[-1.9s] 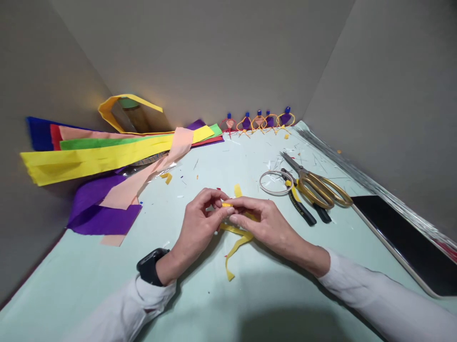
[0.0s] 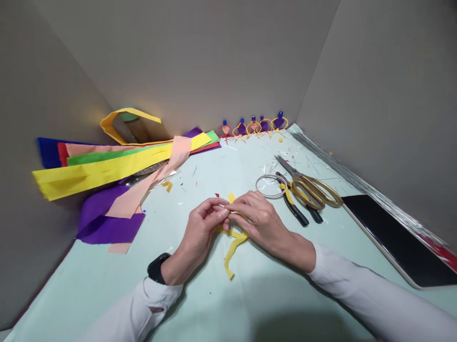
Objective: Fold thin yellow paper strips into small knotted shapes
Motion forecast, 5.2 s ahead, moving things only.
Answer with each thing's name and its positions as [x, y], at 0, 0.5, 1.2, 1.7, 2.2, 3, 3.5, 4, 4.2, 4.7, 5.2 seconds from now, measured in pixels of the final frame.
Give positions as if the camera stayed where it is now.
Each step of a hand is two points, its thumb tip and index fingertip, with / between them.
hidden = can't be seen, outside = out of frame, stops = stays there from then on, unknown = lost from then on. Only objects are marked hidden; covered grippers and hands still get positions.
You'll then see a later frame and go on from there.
small yellow paper roll: [229, 211] [234, 209] [244, 189] [240, 196] [234, 209] [230, 207] [229, 204] [230, 204] [227, 211] [226, 214] [227, 215]
thin yellow paper strip: [236, 241] [236, 241] [239, 234] [234, 222] [216, 211] [217, 210] [219, 220] [221, 226] [221, 233] [224, 234] [226, 234]
left hand: [231, 210]/[230, 205] [232, 208]/[228, 203] [239, 232]/[233, 232] [231, 224]/[232, 237] [216, 203]/[214, 191] [213, 202]/[212, 189] [224, 212]/[227, 201] [222, 207]/[222, 213] [224, 211]/[226, 216] [221, 215]/[228, 219] [222, 217]/[230, 219]
right hand: [231, 213]/[225, 211] [231, 210]/[225, 207] [245, 190]/[242, 192] [240, 198]/[238, 199] [235, 213]/[231, 213] [229, 210]/[226, 207] [230, 207]/[226, 205] [230, 208]/[229, 206] [228, 215]/[226, 214] stops

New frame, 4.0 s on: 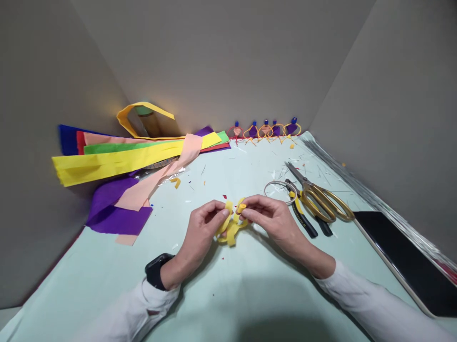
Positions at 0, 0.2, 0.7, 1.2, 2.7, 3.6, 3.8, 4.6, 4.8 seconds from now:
small yellow paper roll: [241, 207] [237, 214] [235, 217] [236, 218] [236, 216] [235, 213] [235, 213] [239, 224] [242, 225]
thin yellow paper strip: [231, 229] [231, 236] [234, 237] [235, 237] [234, 242] [238, 243] [238, 243] [239, 248] [241, 251]
left hand: [232, 209]/[232, 215] [234, 213]/[234, 219] [230, 217]/[237, 222] [231, 219]/[238, 222] [237, 217]/[239, 225] [241, 217]/[239, 222] [242, 217]/[237, 223] [241, 226]/[241, 235] [246, 228]/[241, 236]
right hand: [241, 212]/[240, 209] [238, 218]/[235, 217] [241, 217]/[233, 218] [241, 218]/[235, 219] [244, 218]/[239, 221] [245, 219]/[237, 223] [244, 219]/[237, 222] [239, 229]/[230, 225] [241, 227]/[233, 226]

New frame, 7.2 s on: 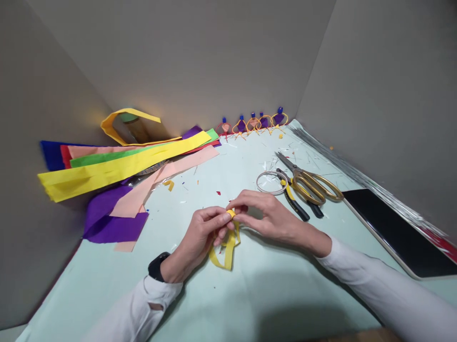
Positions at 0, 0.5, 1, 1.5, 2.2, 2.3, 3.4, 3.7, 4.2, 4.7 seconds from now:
thin yellow paper strip: [228, 251] [221, 252] [220, 254] [221, 254] [221, 247] [223, 247] [217, 246] stops
right hand: [234, 216]/[228, 213] [236, 218]/[231, 216] [240, 218]/[238, 225] [231, 219]/[225, 215] [235, 219]/[232, 217] [236, 218]/[237, 220] [233, 216]/[233, 214] [237, 220]/[234, 216] [235, 222]/[233, 218] [237, 217]/[239, 222]

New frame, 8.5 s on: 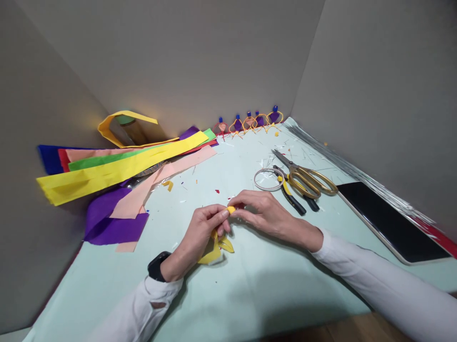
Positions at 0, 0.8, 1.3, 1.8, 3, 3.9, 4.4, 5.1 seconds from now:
thin yellow paper strip: [217, 249] [214, 246] [215, 250] [213, 256] [208, 254] [208, 256] [204, 268] [204, 267]
right hand: [233, 211]/[228, 209] [230, 215]/[226, 204] [232, 215]/[229, 211] [233, 218]/[234, 217] [234, 215]/[231, 212] [235, 217]/[234, 216] [235, 219]/[234, 219] [235, 220]/[232, 220]

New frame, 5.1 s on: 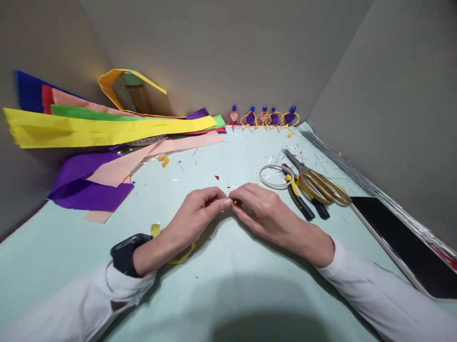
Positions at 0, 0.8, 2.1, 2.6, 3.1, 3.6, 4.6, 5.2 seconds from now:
thin yellow paper strip: [186, 255] [189, 241] [198, 235] [197, 234] [202, 242] [203, 238] [205, 237] [207, 240]
right hand: [233, 207]/[229, 208] [233, 201]/[230, 197] [231, 205]/[227, 197] [233, 203]/[229, 198] [233, 203]/[232, 204] [234, 204]/[229, 196] [234, 204]/[228, 200] [238, 204]/[235, 209]

